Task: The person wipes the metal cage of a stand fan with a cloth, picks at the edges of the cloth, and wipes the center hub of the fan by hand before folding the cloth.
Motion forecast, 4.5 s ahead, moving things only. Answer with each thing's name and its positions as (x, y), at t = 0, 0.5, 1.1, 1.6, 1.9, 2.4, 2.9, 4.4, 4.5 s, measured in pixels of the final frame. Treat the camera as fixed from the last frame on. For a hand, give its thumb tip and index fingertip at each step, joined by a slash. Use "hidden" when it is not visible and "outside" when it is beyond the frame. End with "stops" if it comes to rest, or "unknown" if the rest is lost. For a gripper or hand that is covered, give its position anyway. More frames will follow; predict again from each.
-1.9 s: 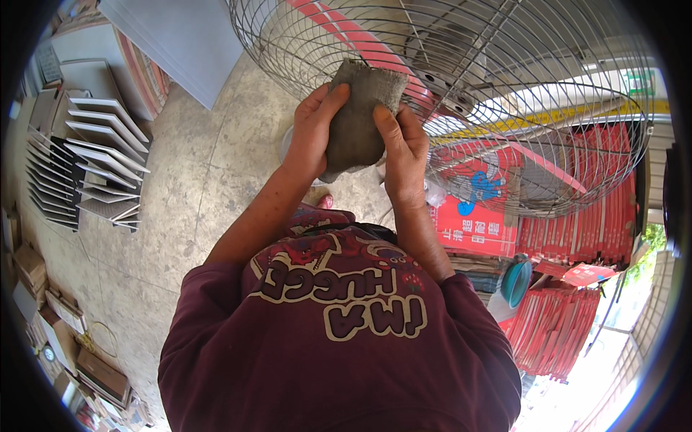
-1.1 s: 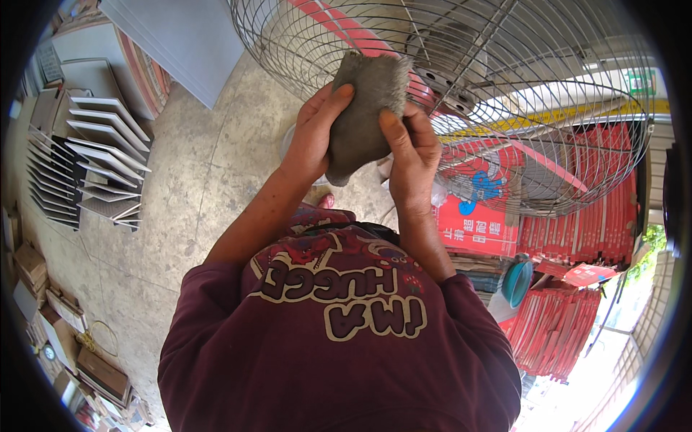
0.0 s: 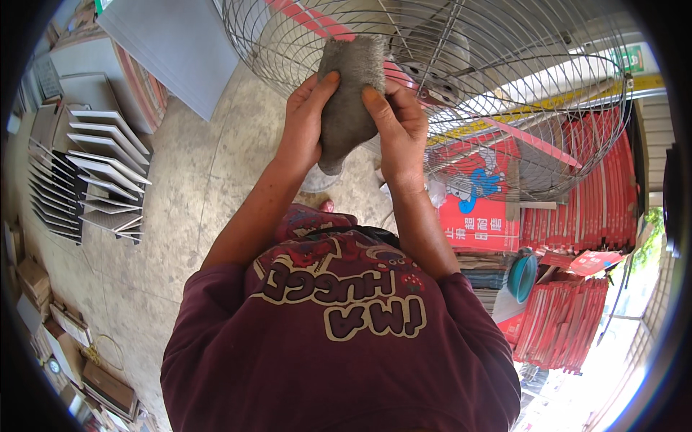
gray cleaning cloth: (348, 99) (345, 112) (325, 110) (323, 86) (314, 110) (315, 77) (308, 73) (287, 69) (287, 66)
left hand: (331, 74)/(345, 77) (328, 89)/(342, 89) (308, 87)/(321, 89) (307, 68)/(320, 68) (297, 94)/(312, 93) (297, 68)/(313, 67) (286, 62)/(301, 57) (267, 54)/(282, 45) (268, 51)/(283, 41)
right hand: (370, 94)/(368, 82) (364, 110)/(363, 97) (340, 100)/(340, 95) (340, 80)/(340, 70) (328, 100)/(329, 91) (334, 69)/(333, 60) (325, 70)/(327, 56) (298, 77)/(307, 50) (299, 75)/(308, 47)

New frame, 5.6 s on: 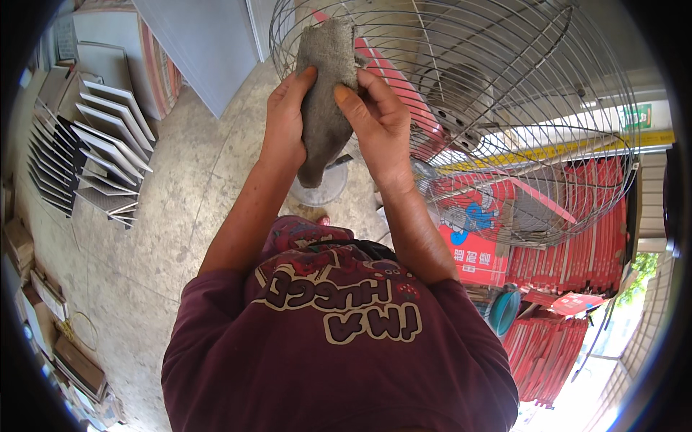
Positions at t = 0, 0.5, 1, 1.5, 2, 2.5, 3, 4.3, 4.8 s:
gray cleaning cloth: (324, 99) (330, 63) (303, 97) (326, 148) (305, 109) (292, 114) (292, 99) (325, 140) (332, 125)
left hand: (309, 69)/(323, 68) (311, 24)/(329, 24) (285, 66)/(303, 67) (315, 131)/(328, 133) (290, 93)/(303, 90) (277, 92)/(294, 94) (274, 84)/(292, 79) (314, 121)/(327, 123) (320, 113)/(331, 111)
right hand: (339, 94)/(343, 70) (348, 53)/(355, 26) (314, 84)/(317, 66) (336, 145)/(338, 132) (314, 119)/(318, 96) (296, 116)/(302, 92) (303, 114)/(310, 85) (332, 138)/(334, 121) (340, 137)/(345, 115)

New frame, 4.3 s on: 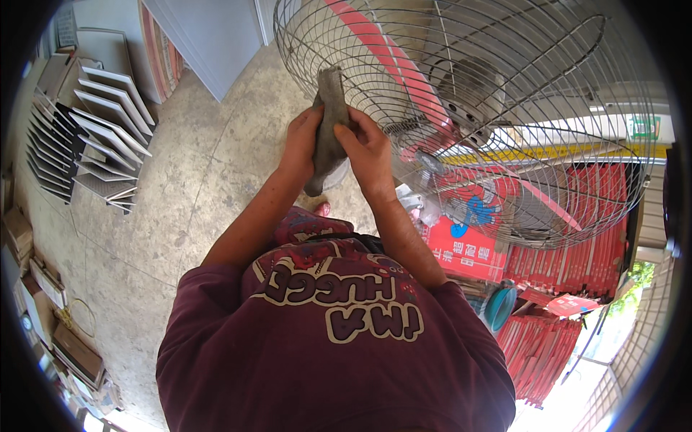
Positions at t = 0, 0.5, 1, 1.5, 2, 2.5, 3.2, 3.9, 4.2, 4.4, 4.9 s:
gray cleaning cloth: (330, 129) (338, 114) (340, 138) (355, 146) (364, 138) (364, 160) (379, 167) (383, 173) (396, 168) (387, 179) (398, 181)
left hand: (319, 108)/(332, 110) (325, 100)/(338, 98) (329, 124)/(343, 124) (348, 127)/(359, 129) (354, 126)/(366, 127) (357, 145)/(368, 146) (373, 158)/(381, 156) (378, 162)/(383, 166) (388, 157)/(392, 157) (381, 168)/(383, 170) (392, 169)/(395, 170)
right hand: (337, 128)/(340, 109) (346, 127)/(352, 104) (351, 149)/(353, 128) (367, 151)/(371, 134) (373, 154)/(379, 134) (373, 168)/(376, 150) (387, 180)/(391, 162) (391, 186)/(395, 168) (403, 180)/(407, 164) (395, 186)/(397, 174) (402, 190)/(407, 175)

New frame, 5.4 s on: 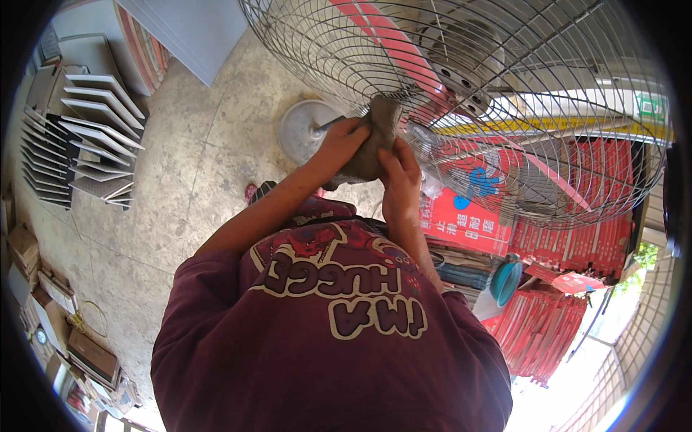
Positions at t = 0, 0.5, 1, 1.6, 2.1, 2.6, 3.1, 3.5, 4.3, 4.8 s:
gray cleaning cloth: (374, 140) (364, 123) (353, 115) (337, 106) (338, 122) (335, 113) (328, 94) (328, 113) (309, 101) (314, 106)
left hand: (367, 127)/(375, 130) (353, 110)/(363, 108) (338, 104)/(349, 104) (322, 95)/(333, 82) (327, 104)/(338, 97) (325, 99)/(335, 91) (315, 89)/(325, 78) (320, 107)/(328, 98) (299, 92)/(308, 82) (302, 88)/(315, 86)
right hand: (384, 152)/(386, 135) (373, 140)/(377, 122) (361, 135)/(366, 112) (350, 123)/(359, 90) (348, 125)/(355, 98) (346, 116)/(351, 88) (342, 107)/(347, 78) (345, 114)/(348, 87) (322, 103)/(324, 76) (326, 104)/(330, 79)

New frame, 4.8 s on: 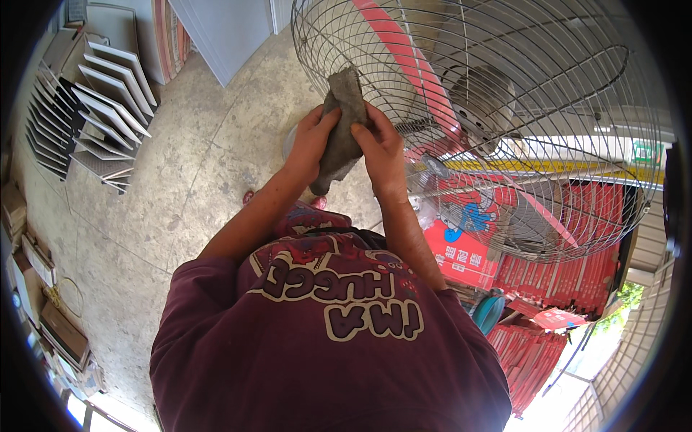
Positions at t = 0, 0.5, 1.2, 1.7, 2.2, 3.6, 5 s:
gray cleaning cloth: (343, 126) (334, 96) (326, 83) (320, 89) (319, 106) (307, 97) (294, 100)
left hand: (334, 108)/(345, 108) (331, 84)/(335, 79) (320, 72)/(328, 66) (312, 72)/(324, 69) (313, 80)/(323, 80) (301, 70)/(312, 73) (287, 75)/(299, 74)
right hand: (356, 126)/(361, 104) (348, 106)/(358, 76) (337, 106)/(350, 64) (333, 119)/(347, 77) (331, 127)/(343, 89) (337, 156)/(346, 120) (340, 166)/(346, 137)

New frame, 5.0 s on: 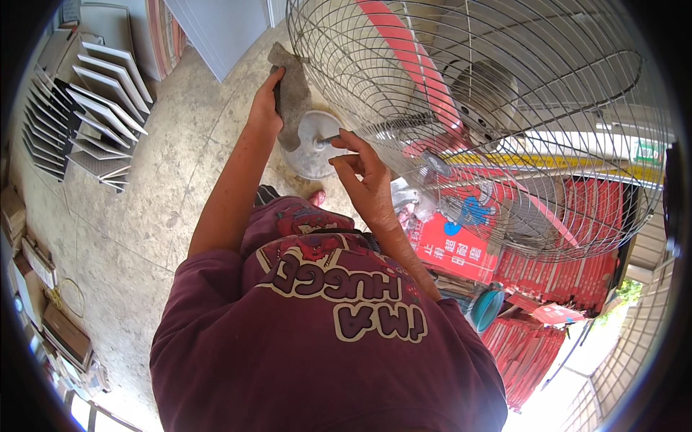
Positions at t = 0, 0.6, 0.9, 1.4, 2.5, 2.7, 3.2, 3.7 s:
gray cleaning cloth: (291, 95) (298, 107) (314, 114) (315, 117) (342, 129) (342, 141) (351, 132) (360, 149)
left hand: (283, 70)/(296, 69) (291, 82)/(303, 82) (311, 89)/(322, 91) (312, 96)/(323, 99) (343, 116)/(354, 113) (346, 126)/(356, 125) (351, 124)/(359, 118) (362, 140)/(369, 134)
right hand: (338, 164)/(344, 134) (340, 167)/(346, 137) (344, 165)/(350, 137) (349, 165)/(355, 137) (352, 142)/(358, 114) (352, 150)/(358, 125) (363, 152)/(369, 127) (371, 169)/(377, 144)

